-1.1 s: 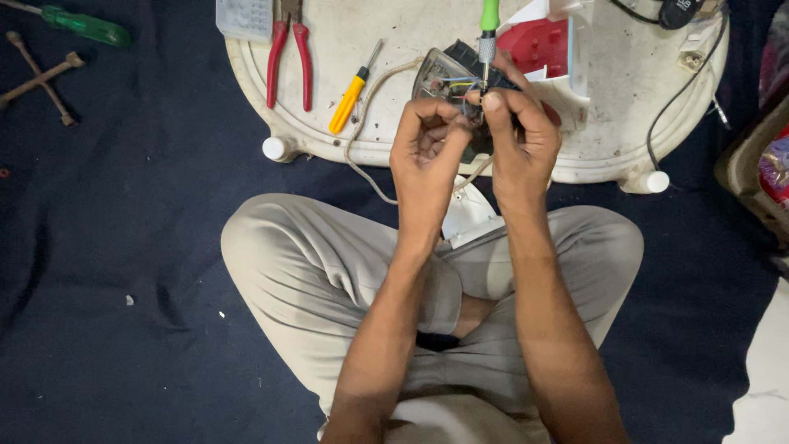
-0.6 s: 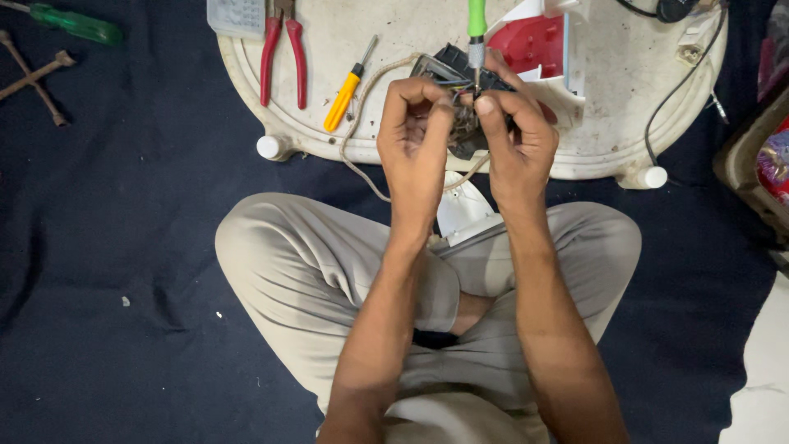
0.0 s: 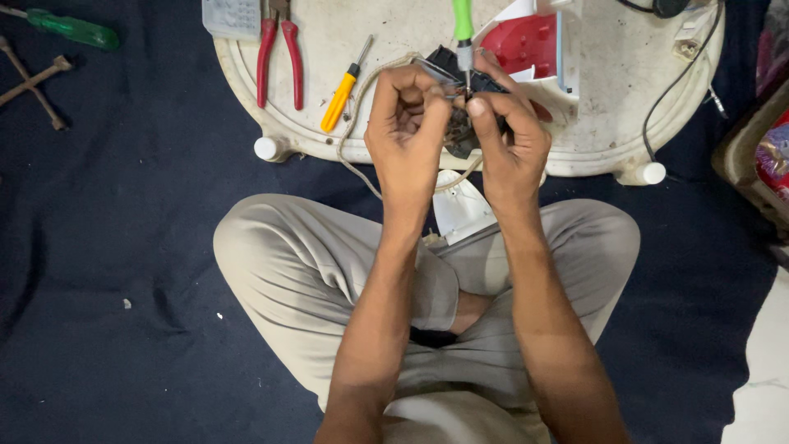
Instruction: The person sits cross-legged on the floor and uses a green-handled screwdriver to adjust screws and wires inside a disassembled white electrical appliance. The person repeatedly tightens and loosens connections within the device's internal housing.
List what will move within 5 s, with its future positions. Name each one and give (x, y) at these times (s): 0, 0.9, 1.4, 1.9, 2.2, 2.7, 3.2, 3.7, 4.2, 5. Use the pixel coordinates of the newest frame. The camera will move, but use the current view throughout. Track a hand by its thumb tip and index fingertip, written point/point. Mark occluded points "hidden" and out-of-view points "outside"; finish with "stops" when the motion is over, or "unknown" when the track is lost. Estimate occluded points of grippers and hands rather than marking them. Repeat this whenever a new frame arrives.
light green precision screwdriver: (464, 39) (452, 48) (434, 51) (444, 48) (461, 42) (488, 33) (496, 36) (510, 46) (509, 46) (503, 51)
left hand: (441, 92)/(431, 88) (438, 113)/(435, 104) (440, 117)/(429, 107) (432, 111)/(424, 98) (442, 126)/(437, 115) (437, 116)/(432, 105) (447, 132)/(447, 118) (436, 125)/(439, 112) (439, 131)/(442, 114) (434, 131)/(442, 120)
right hand: (472, 106)/(464, 98) (464, 113)/(459, 103) (457, 115)/(458, 104) (463, 112)/(459, 102) (473, 105)/(462, 98) (489, 101)/(470, 99) (495, 105)/(479, 106) (514, 117)/(501, 117) (513, 110)/(500, 110) (508, 121)/(495, 129)

